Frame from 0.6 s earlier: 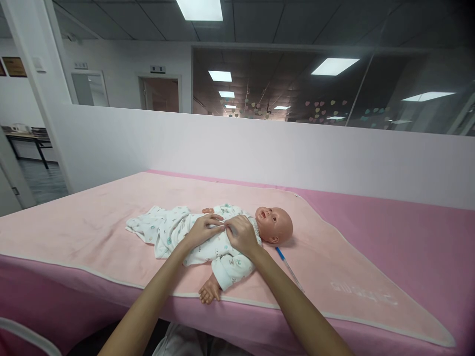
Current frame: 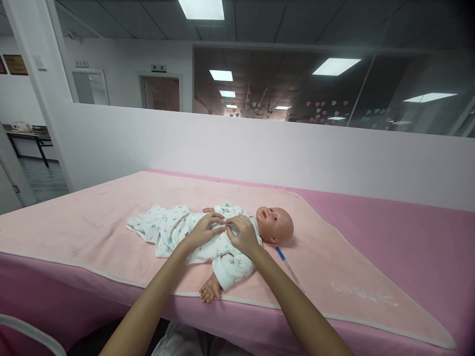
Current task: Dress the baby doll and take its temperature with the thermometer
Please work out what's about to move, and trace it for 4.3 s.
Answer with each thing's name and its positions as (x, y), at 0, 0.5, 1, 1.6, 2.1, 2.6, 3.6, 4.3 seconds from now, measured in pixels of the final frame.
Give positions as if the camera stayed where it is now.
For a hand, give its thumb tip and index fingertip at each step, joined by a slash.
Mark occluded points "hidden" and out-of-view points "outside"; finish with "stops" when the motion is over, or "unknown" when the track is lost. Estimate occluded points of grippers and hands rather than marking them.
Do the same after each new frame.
left hand: (225, 228)/(228, 227) (225, 228)/(230, 226) (223, 227)/(230, 225) (223, 226)/(228, 221) (225, 230)/(228, 228) (211, 235)/(213, 227) (206, 232)/(211, 229) (209, 231)/(213, 227)
right hand: (229, 227)/(225, 226) (229, 227)/(225, 226) (229, 227)/(225, 226) (231, 224)/(226, 224) (231, 227)/(227, 227) (214, 230)/(212, 229) stops

